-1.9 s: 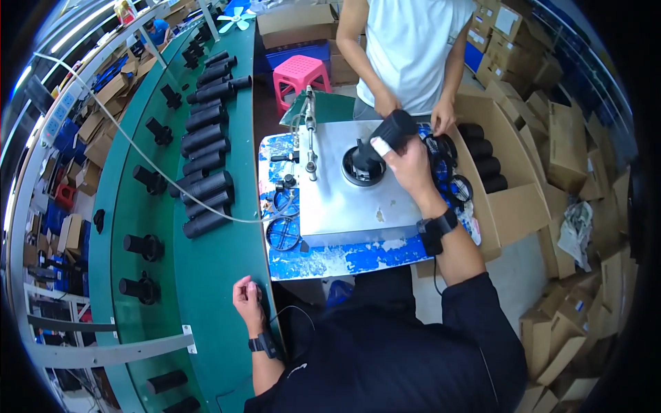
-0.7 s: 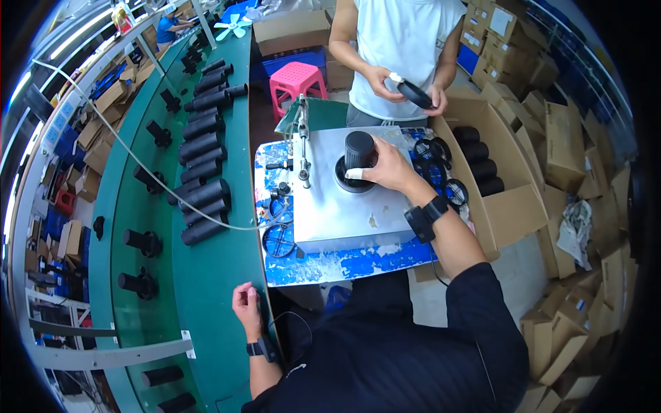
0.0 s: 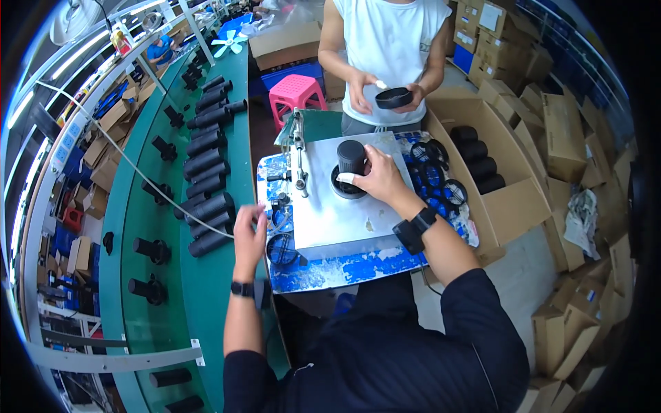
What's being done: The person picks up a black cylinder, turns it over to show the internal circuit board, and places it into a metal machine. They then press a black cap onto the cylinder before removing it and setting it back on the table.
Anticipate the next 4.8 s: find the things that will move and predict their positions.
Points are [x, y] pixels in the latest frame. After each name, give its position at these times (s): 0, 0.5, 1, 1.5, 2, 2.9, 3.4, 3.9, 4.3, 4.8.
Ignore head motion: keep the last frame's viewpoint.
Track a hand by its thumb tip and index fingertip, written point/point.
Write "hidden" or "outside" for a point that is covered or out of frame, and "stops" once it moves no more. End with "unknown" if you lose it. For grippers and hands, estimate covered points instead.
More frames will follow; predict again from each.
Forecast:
black cylinder: [351, 164] [348, 163] [407, 87] [262, 286] [148, 297] [149, 282] stops
black cylinder: [170, 378] [170, 378] [170, 378] [170, 378] hidden hidden hidden [239, 267] [342, 172] [351, 160]
left hand: [265, 215]/[264, 211] [271, 179]/[268, 174] [254, 291]/[247, 275] [291, 319]/[275, 313] [155, 289]/[137, 289] [157, 331]/[150, 328] [153, 332]/[148, 324] [215, 252]/[204, 235] [244, 270]/[237, 258] [253, 292]/[252, 288]
right hand: [344, 177]/[360, 155] [343, 176]/[359, 154] [374, 120]/[385, 84] [283, 300]/[272, 295] [312, 240]/[309, 231] [312, 245]/[311, 238] [305, 248]/[304, 241] [270, 277]/[263, 245] [334, 197]/[345, 164] [349, 169]/[370, 138]

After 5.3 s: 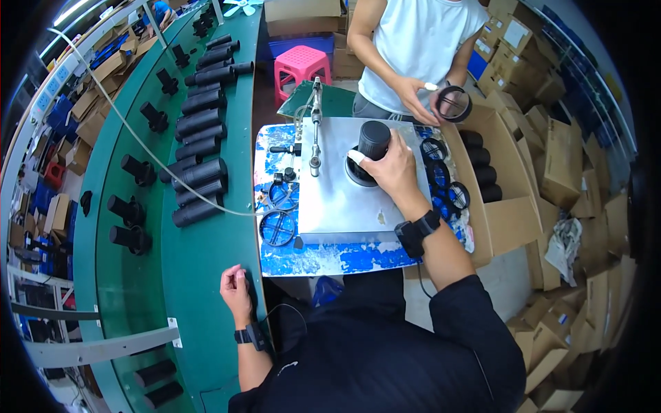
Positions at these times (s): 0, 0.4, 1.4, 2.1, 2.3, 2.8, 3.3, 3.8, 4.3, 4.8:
black cylinder: [372, 147] [375, 150] [370, 148] [298, 289] [279, 287] [125, 271] [124, 257] stops
black cylinder: [144, 378] [144, 378] [144, 378] [144, 378] [144, 378] [144, 378] [173, 360] [257, 303] [376, 253] [399, 149]
left hand: [240, 270]/[239, 267] [240, 268]/[240, 265] [272, 150]/[267, 141] [316, 312]/[311, 320] [304, 316]/[304, 322] [126, 259]/[108, 253] [132, 294]/[116, 288] [264, 275]/[244, 238] [248, 264]/[248, 259] [255, 266]/[255, 263]
right hand: [357, 155]/[383, 131] [365, 168]/[370, 136] [358, 159]/[383, 130] [312, 292]/[308, 288] [295, 294]/[287, 295] [319, 243]/[320, 235] [314, 244]/[315, 238] [283, 274]/[276, 235] [357, 262]/[363, 231] [383, 148]/[403, 129]

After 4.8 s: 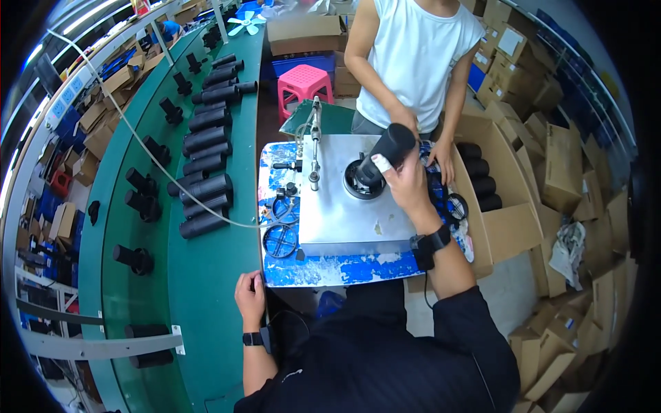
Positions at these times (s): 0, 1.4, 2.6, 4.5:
black cylinder: [384, 156] [367, 164] [141, 262] [146, 243]
black cylinder: [147, 330] [147, 330] [147, 330] [342, 262]
left hand: [258, 277]/[259, 274] [271, 170]/[265, 162] [150, 256]/[127, 249] [266, 270]/[255, 250]
right hand: [378, 161]/[398, 142] [354, 174]/[370, 150] [326, 230]/[326, 212] [336, 289]/[332, 253]

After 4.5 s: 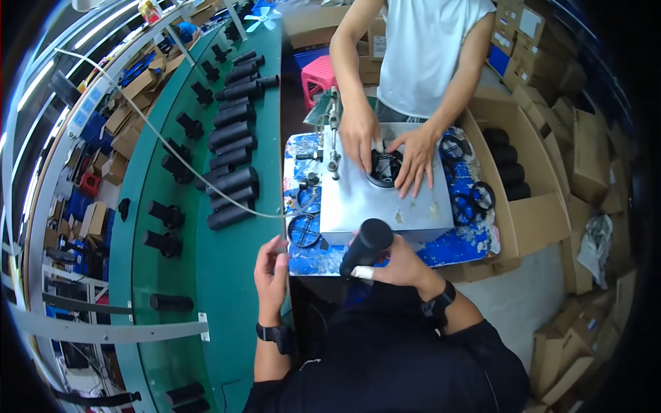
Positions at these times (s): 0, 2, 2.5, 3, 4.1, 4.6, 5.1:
black cylinder: [366, 250] [384, 247] [384, 247] hidden [384, 246] [388, 238] [399, 143]
left hand: [290, 256]/[279, 237] [289, 269]/[289, 262] stops
right hand: [357, 276]/[355, 240] [374, 270]/[375, 236] [374, 270]/[375, 236] unknown

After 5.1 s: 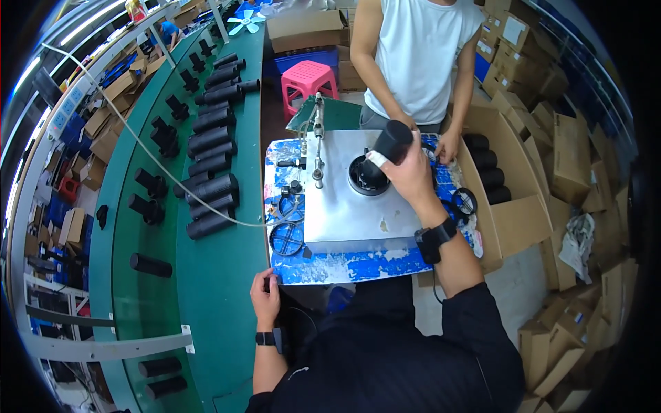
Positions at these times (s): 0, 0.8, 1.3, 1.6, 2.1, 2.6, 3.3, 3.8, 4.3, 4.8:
black cylinder: [386, 151] [369, 159] [367, 159] [400, 113] [285, 280] [146, 274] [138, 264] stops
black cylinder: [151, 265] [151, 265] [151, 265] [151, 265] [151, 265] [151, 265] [152, 239] [269, 266] [379, 236] [407, 166]
right hand: [376, 155]/[402, 129] [360, 172]/[377, 143] [361, 175]/[372, 149] [391, 129]/[400, 104] [292, 301]/[280, 298] [326, 243]/[320, 225] [321, 247]/[316, 235] [299, 273]/[296, 238] [364, 263]/[362, 229] [388, 180]/[392, 159]

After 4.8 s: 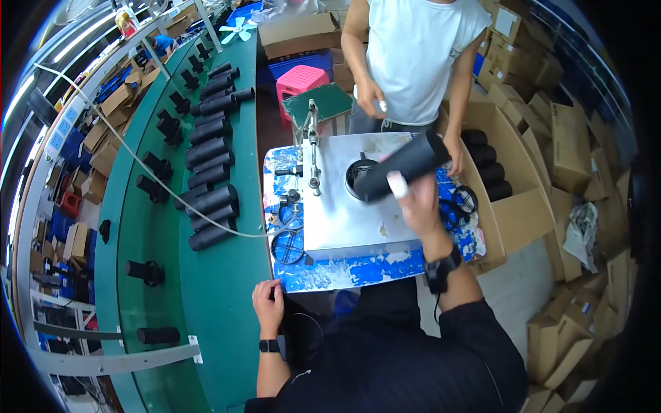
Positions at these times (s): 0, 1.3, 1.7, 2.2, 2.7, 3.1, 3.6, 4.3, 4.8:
black cylinder: [403, 167] [371, 163] [368, 162] [370, 164] [365, 163] [442, 79] [279, 286] [153, 261] [145, 255]
black cylinder: [158, 336] [158, 336] [158, 336] [158, 336] [158, 336] [158, 336] [158, 336] [155, 304] [154, 281]
left hand: [278, 286]/[279, 283] [279, 286]/[280, 282] [272, 267]/[273, 262] [276, 190]/[277, 183] [277, 178]/[271, 168] [270, 278]/[258, 259] [300, 327]/[289, 321] [148, 257]/[133, 250] [157, 273]/[138, 262]
right hand: [385, 182]/[388, 161] [366, 178]/[373, 144] [363, 178]/[372, 144] [362, 180]/[378, 147] [359, 178]/[379, 146] [420, 115]/[425, 84] [289, 305]/[284, 301] [327, 248]/[324, 238] [323, 254]/[320, 241]

